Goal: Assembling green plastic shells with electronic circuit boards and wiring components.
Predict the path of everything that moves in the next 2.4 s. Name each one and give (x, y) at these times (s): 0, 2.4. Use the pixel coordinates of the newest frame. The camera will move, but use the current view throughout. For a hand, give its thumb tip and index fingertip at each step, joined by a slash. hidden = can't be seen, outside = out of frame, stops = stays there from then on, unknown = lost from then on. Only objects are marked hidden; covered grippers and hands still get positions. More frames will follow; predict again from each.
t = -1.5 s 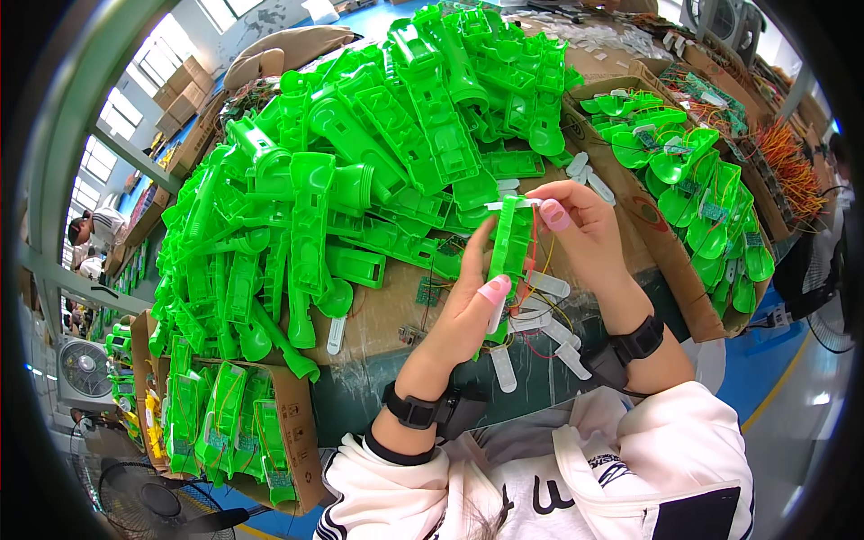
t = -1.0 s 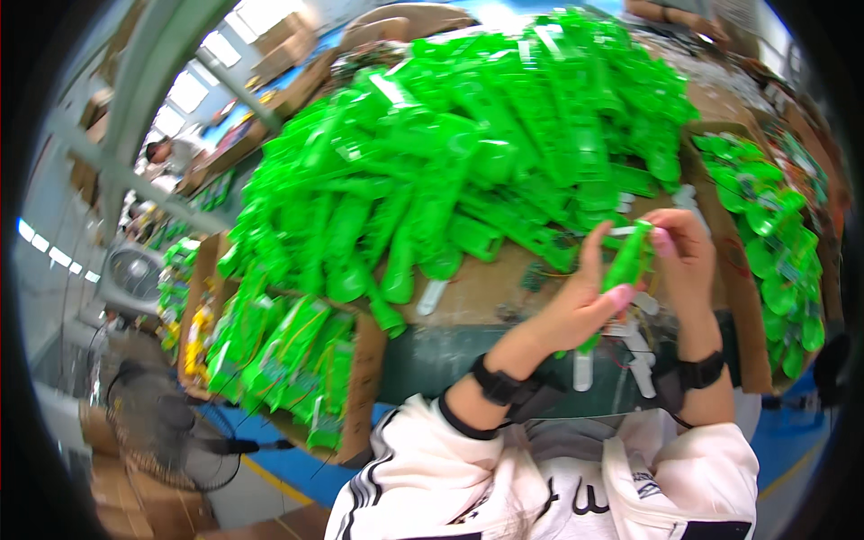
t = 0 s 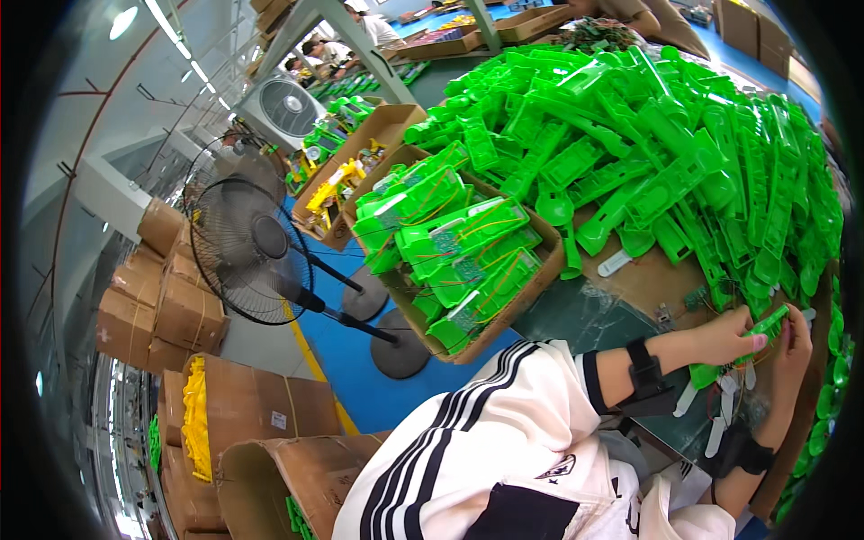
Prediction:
green plastic shell with wired board: (749, 337) (444, 227)

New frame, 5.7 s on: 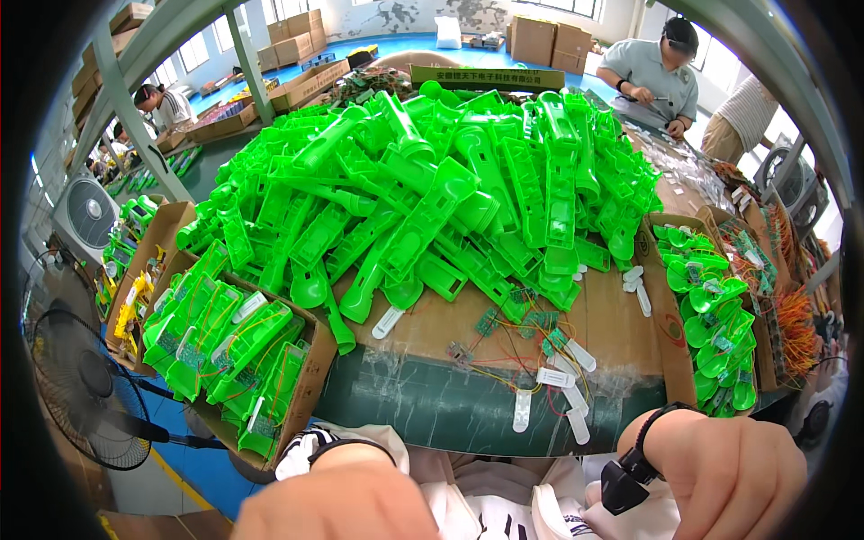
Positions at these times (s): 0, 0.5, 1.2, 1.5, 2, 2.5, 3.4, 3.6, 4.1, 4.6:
green plastic half shell: (429, 216) (429, 216) (581, 294) (516, 305) (480, 281) (492, 284) (497, 289) (505, 292) (520, 301) (527, 302)
white oval plastic cover: (643, 298) (643, 298) (643, 298) (643, 298) (636, 299) (630, 300) (565, 305) (564, 316) (564, 323) (541, 325)
left hand: outside (437, 238)/(412, 200) (470, 269)/(495, 263) (548, 343)/(551, 291) (493, 300)/(515, 263) (499, 299)/(519, 266) (508, 302)/(520, 271) (506, 299)/(524, 274) (520, 303)/(519, 271) (531, 312)/(520, 264)

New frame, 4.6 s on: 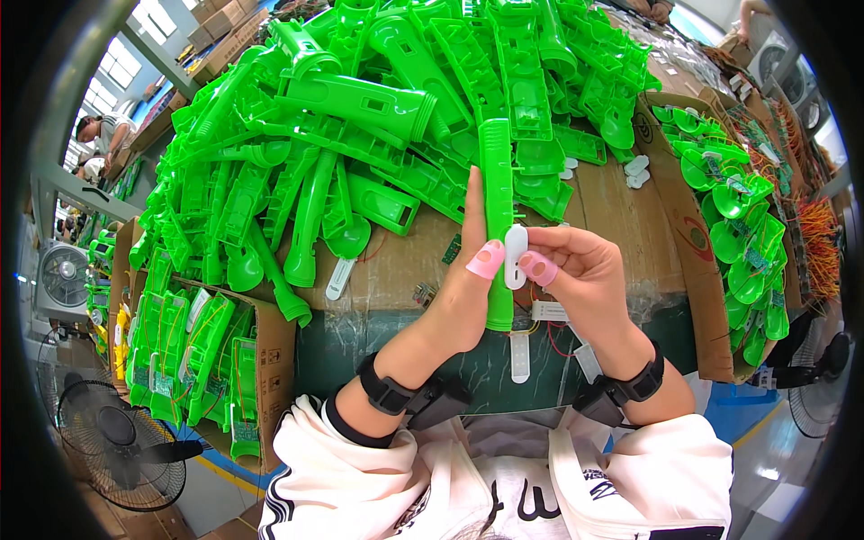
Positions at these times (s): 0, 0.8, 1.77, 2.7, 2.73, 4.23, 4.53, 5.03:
green plastic half shell: (498, 220) (404, 208) (320, 204) (403, 182) (404, 182) (411, 189) (446, 196) (467, 199)
white oval plastic cover: (516, 256) (394, 214) (292, 239) (436, 234) (436, 234) (457, 253) (474, 227) (485, 236)
small green circuit board with wires: hidden (547, 262) hidden (514, 232) (515, 233) (530, 226) (519, 239) (515, 244)
left hand: (498, 241)/(477, 172) (377, 238)/(399, 164) (304, 229)/(336, 144) (494, 242)/(457, 180) (493, 242)/(458, 182) (511, 253)/(473, 200) (449, 240)/(481, 194) (461, 240)/(482, 187)
right hand: (531, 263)/(521, 234) (555, 259)/(562, 241) (468, 291)/(453, 269) (546, 222)/(525, 226) (545, 224)/(525, 226) (541, 227)/(538, 224) (541, 237)/(524, 229) (538, 240)/(520, 237)

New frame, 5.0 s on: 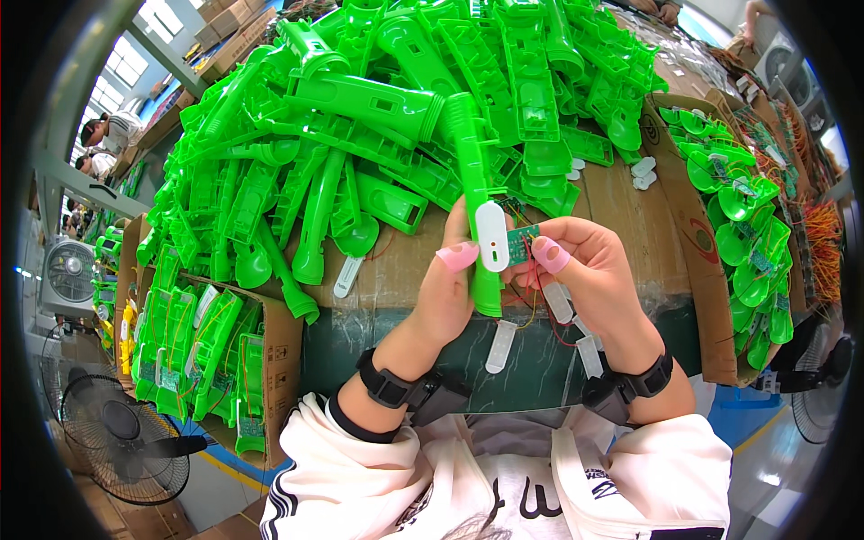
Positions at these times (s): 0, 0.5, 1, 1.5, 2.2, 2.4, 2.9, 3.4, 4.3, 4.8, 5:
green plastic half shell: (474, 200) (513, 187) (509, 186) (509, 190) (504, 191) (507, 193) (508, 189) (512, 193) (535, 188) stops
white oval plastic cover: (491, 236) (491, 230) (485, 230) (490, 235) (488, 237) (488, 238) (486, 240) (492, 245) (503, 223) (492, 232) (492, 233)
left hand: (467, 240)/(489, 188) (476, 238)/(486, 180) (515, 250)/(493, 183) (520, 256)/(467, 174) (535, 281)/(472, 186) (534, 281)/(469, 184) (511, 254)/(466, 179) (527, 265)/(470, 177) (501, 245)/(492, 177) (516, 251)/(485, 182) (518, 253)/(508, 203)
right hand: (543, 241)/(526, 237) (537, 247)/(527, 244) (540, 241)/(537, 241) (546, 245)/(543, 235) (543, 253)/(548, 260) (544, 257)/(550, 265) (539, 261)/(544, 257) (547, 249)/(534, 234) (554, 250)/(538, 222) (542, 254)/(540, 227) (540, 254)/(539, 231)

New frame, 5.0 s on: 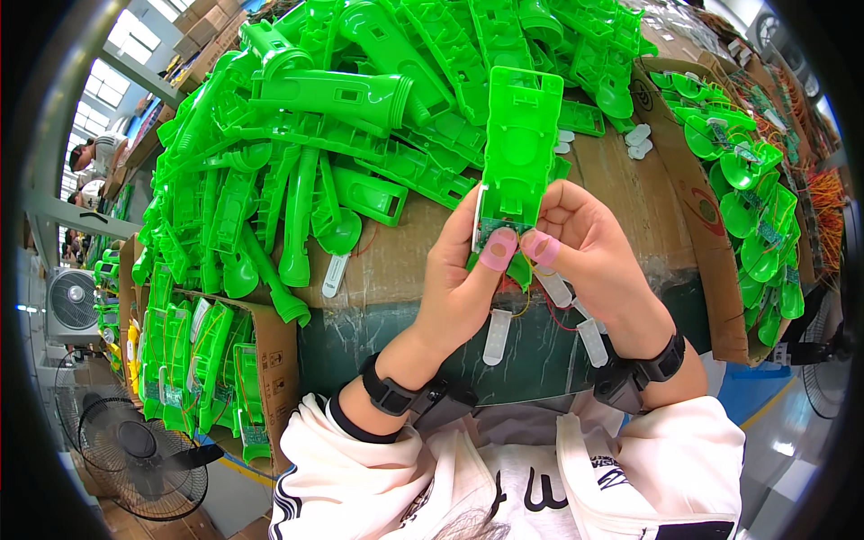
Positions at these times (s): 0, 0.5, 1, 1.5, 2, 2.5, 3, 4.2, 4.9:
green plastic half shell: (518, 170) (521, 171) (560, 168) (592, 217) (533, 160) (527, 151) (468, 216) (338, 198) (414, 206)
white oval plastic cover: (478, 217) (478, 220) (497, 226) (500, 248) (475, 222) (490, 197) (463, 280) (380, 254) (410, 272)
small green circuit board with wires: (501, 231) (500, 230) (502, 232) (504, 234) (506, 237) (516, 220) (491, 274) (398, 235) (426, 266)
white rectangular wired module: (553, 286) (553, 286) (553, 286) (553, 286) (553, 286) (553, 286) hidden (553, 265) (507, 266)
left hand: (507, 237)/(494, 183) (506, 235)/(493, 185) (507, 246)/(504, 190) (506, 258)/(515, 206) (496, 245)/(489, 187) (485, 217)/(499, 173) (439, 198)/(496, 168) (324, 210)/(351, 168) (415, 206)/(426, 176)
right hand: (530, 237)/(528, 211) (522, 238)/(524, 213) (534, 233)/(536, 192) (531, 251)/(536, 217) (531, 244)/(530, 195) (556, 224)/(539, 180) (526, 254)/(493, 221) (545, 269)/(527, 236) (520, 282)/(494, 277)

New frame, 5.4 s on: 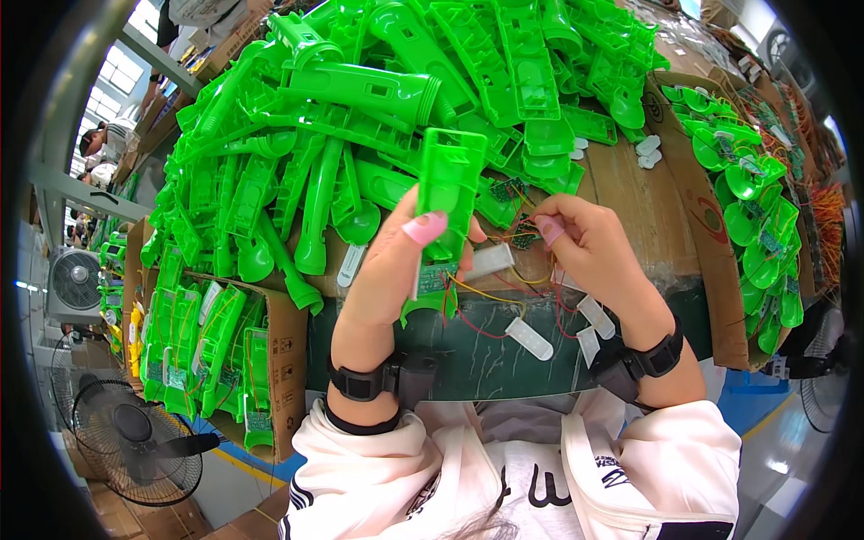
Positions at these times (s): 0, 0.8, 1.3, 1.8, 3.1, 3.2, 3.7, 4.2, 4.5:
green plastic half shell: (443, 216) (310, 189) (514, 211) (526, 220) (539, 235) (538, 234) (539, 234) (541, 229) (556, 225)
white oval plastic cover: (416, 277) (360, 221) (499, 270) (500, 291) (510, 267) (509, 266) (513, 261) (519, 258) (523, 256)
small green circuit board with wires: (436, 277) (372, 196) (511, 266) hidden hidden hidden hidden hidden hidden
white rectangular wired module: (489, 261) (551, 255) (631, 184) (570, 188) (546, 183) (544, 187) hidden hidden hidden
left hand: (440, 217)/(468, 192) (309, 216)/(289, 155) (507, 225)/(515, 167) (524, 258)/(536, 181) (541, 275)/(524, 184) (540, 276)/(530, 189) (549, 272)/(560, 247) (549, 265)/(547, 242) (559, 265)/(566, 242)
right hand: (542, 229)/(537, 225) (534, 265)/(528, 212) (656, 194)/(630, 155) (594, 206)/(573, 182) (584, 190)/(585, 178) (583, 189)/(585, 176) (586, 185)/(586, 171) (588, 186)/(576, 162) (599, 188)/(588, 171)

